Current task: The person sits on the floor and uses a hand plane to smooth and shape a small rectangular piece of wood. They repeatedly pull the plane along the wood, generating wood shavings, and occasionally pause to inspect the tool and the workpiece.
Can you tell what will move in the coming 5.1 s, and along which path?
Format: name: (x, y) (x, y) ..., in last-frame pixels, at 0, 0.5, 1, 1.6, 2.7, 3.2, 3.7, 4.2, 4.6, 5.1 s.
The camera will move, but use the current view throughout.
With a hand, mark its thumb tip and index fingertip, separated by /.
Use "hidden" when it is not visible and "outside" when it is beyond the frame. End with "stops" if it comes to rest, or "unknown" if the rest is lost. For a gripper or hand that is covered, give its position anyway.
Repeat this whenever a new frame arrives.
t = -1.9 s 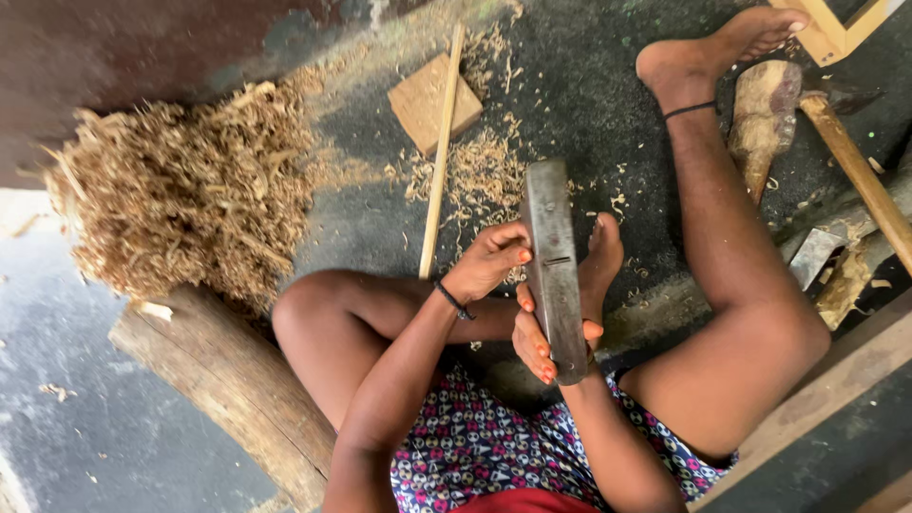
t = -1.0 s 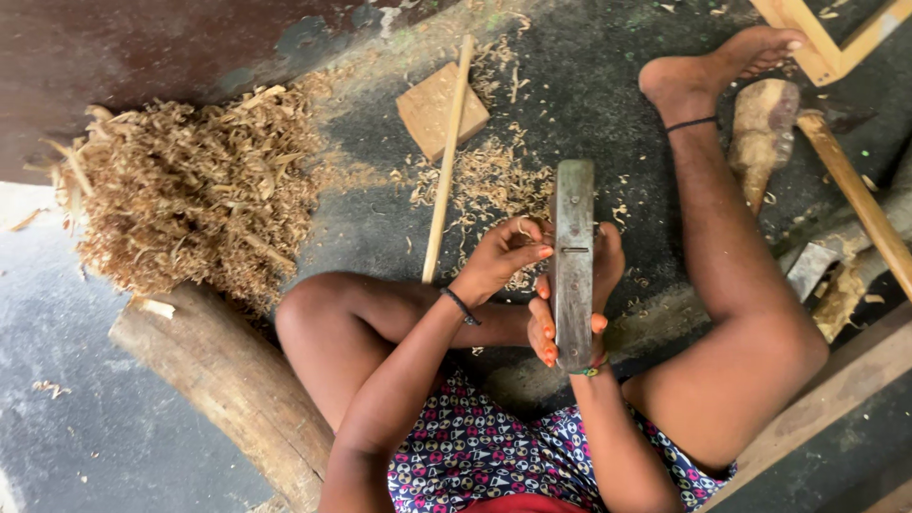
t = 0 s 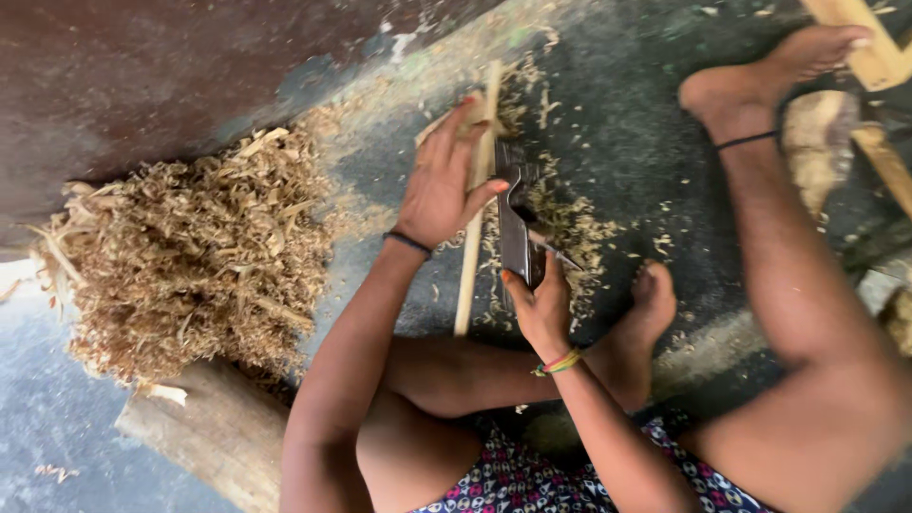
metal hand plane: (516, 221) (490, 267) (486, 255) (505, 159) (511, 154) (498, 182) (503, 174) (497, 151) (509, 114) (605, 195)
left hand: (504, 188)/(479, 127) (520, 245)/(508, 195) (512, 218)/(492, 220) (539, 102)/(530, 104) (539, 75)/(516, 94) (507, 116)/(500, 130) (530, 104)/(502, 127) (519, 75)/(496, 101) (531, 32)/(517, 34) (471, 100)/(455, 101)
right hand: (505, 273)/(533, 244) (477, 306)/(505, 268) (479, 295)/(509, 257) (508, 200)/(527, 161) (507, 191)/(521, 153) (495, 228)/(520, 178) (498, 217)/(524, 168) (494, 193)/(519, 143) (510, 156)/(532, 109) (635, 227)/(601, 211)

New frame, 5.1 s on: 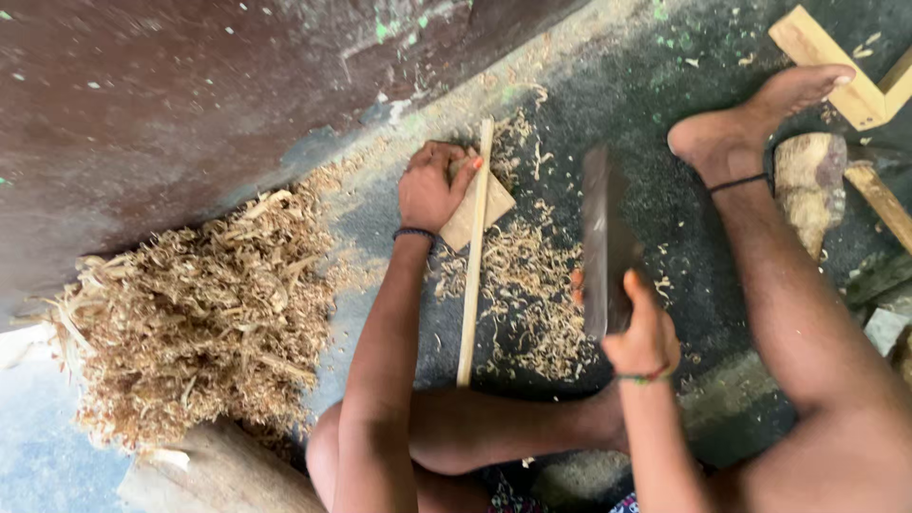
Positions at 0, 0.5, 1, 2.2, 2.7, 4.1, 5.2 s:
metal hand plane: (604, 242) (533, 349) (558, 351) (571, 374) (564, 364) (632, 399) (631, 411)
left hand: (473, 157)/(459, 158) (458, 185)/(459, 180) (486, 230)/(468, 207) (565, 351)/(565, 316) (569, 367)/(551, 322) (596, 400)/(601, 349) (607, 422)/(615, 383)
right hand: (635, 273)/(602, 256) (571, 378)/(536, 351) (592, 388)/(552, 363) (610, 399)/(547, 406) (577, 389)/(541, 378) (681, 452)/(601, 448) (684, 473)/(601, 470)

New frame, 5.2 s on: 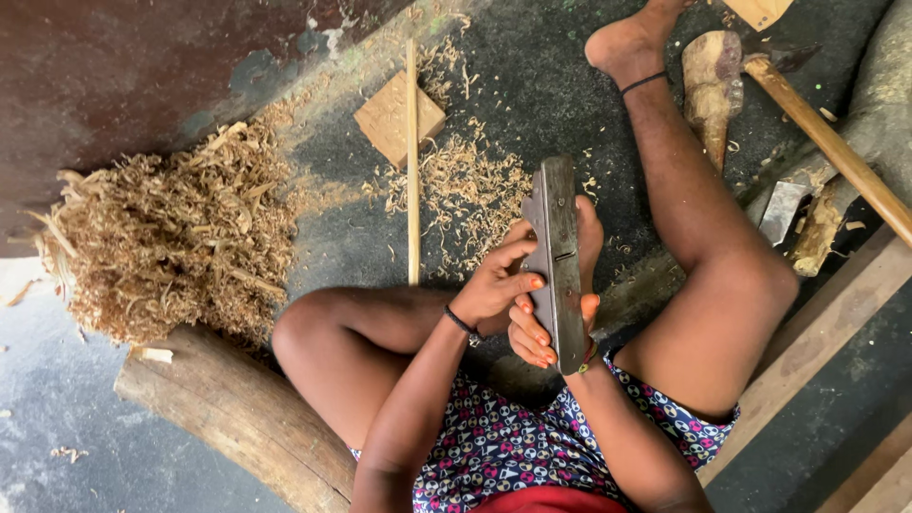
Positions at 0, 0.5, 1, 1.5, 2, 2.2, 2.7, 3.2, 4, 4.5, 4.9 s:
metal hand plane: (557, 262) (558, 259) (535, 248) (544, 251) (533, 251) (537, 251) (524, 250) (511, 232) (521, 252) (564, 220) (550, 221)
long thin wooden stick: (413, 162) (413, 162) (413, 162) (412, 180) (409, 188) (412, 185) (420, 173) (422, 161) (417, 173) (420, 183) (423, 170)
left hand: (541, 281)/(548, 249) (542, 272)/(548, 247) (518, 228)/(515, 239) (445, 229)/(401, 208) (425, 221)/(411, 230) (425, 218)/(412, 226) (428, 208)/(418, 220) (437, 202)/(422, 213) (416, 201)/(423, 218) (414, 203)/(418, 222) (422, 196)/(422, 210)
right hand: (601, 299)/(530, 310) (595, 290)/(530, 304) (549, 285)/(514, 281) (540, 277)/(560, 238) (523, 273)/(519, 270) (526, 275)/(521, 273) (512, 281)/(513, 272) (512, 264)/(511, 247) (525, 288)/(519, 275) (559, 253)/(556, 245) (553, 254)/(548, 245)

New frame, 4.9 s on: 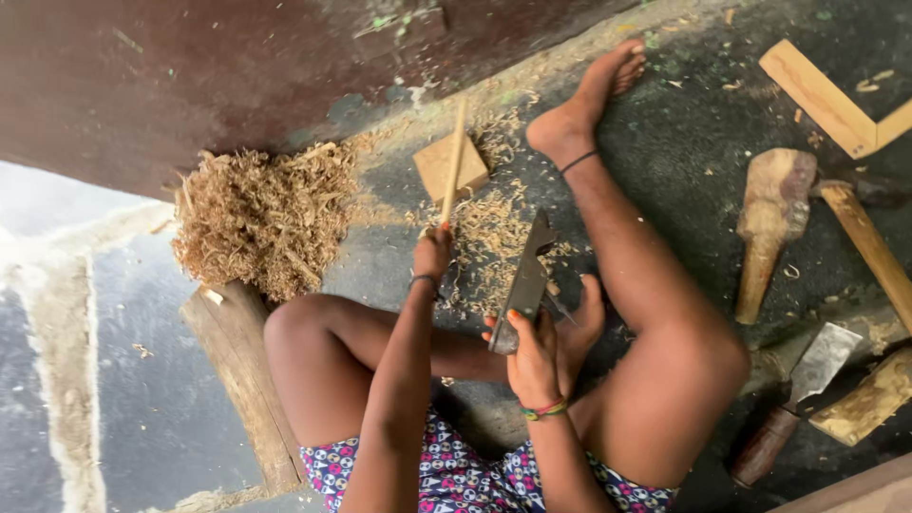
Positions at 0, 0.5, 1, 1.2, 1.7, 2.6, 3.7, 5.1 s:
metal hand plane: (524, 282) (478, 272) (454, 235) (454, 231) (444, 246) (441, 235) (447, 227) (434, 249)
long thin wooden stick: (449, 202) (452, 202) (433, 185) stops
left hand: (444, 225)/(443, 238) (442, 229)/(452, 245) (369, 159)/(376, 160) (374, 129)/(376, 129) (458, 202)/(460, 186) (459, 197)/(459, 194) (468, 191)/(473, 182) (445, 219)/(444, 213)
right hand: (515, 313)/(516, 303) (465, 305)/(473, 295) (439, 282)/(463, 262) (441, 279)/(461, 269) (439, 286)/(465, 282) (427, 271)/(450, 244) (433, 262)/(459, 232) (426, 280)/(444, 243)

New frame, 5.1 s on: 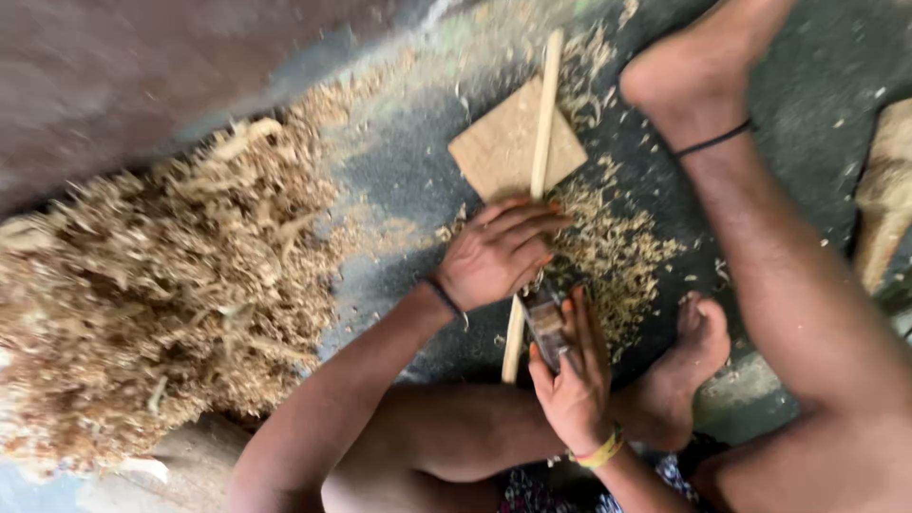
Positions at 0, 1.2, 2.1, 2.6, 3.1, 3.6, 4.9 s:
metal hand plane: (542, 306) (541, 232) (617, 191) (574, 319) (541, 334) (574, 346) (581, 333)
left hand: (548, 258)/(540, 246) (544, 159)/(545, 141) (477, 113)/(456, 82) (541, 303)/(548, 256) (554, 328)/(527, 280) (562, 326)/(550, 275) (571, 320)/(569, 313)
right hand: (534, 347)/(566, 303) (535, 282)/(568, 227) (604, 245)/(631, 198) (611, 362)/(559, 344) (562, 359)/(531, 349) (587, 384)/(540, 370) (589, 383)/(549, 365)

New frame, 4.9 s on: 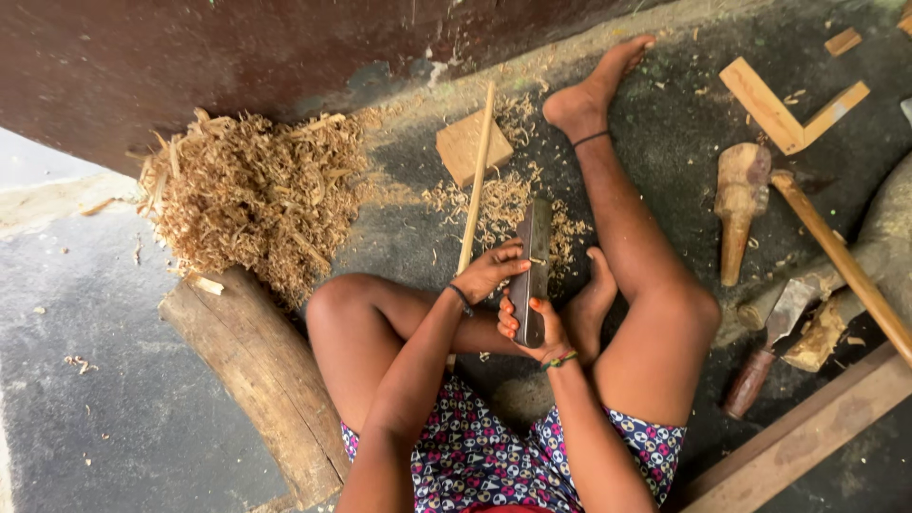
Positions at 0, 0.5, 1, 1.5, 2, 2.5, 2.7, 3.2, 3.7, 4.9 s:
left hand: (526, 264)/(528, 266) (537, 268)/(530, 238) (520, 255)/(523, 249) (530, 259)/(523, 240) (517, 255)/(521, 250) (525, 255)/(507, 252) (525, 259)/(510, 262) (512, 245)/(503, 243) (533, 257)/(525, 230) (484, 222)/(476, 224)

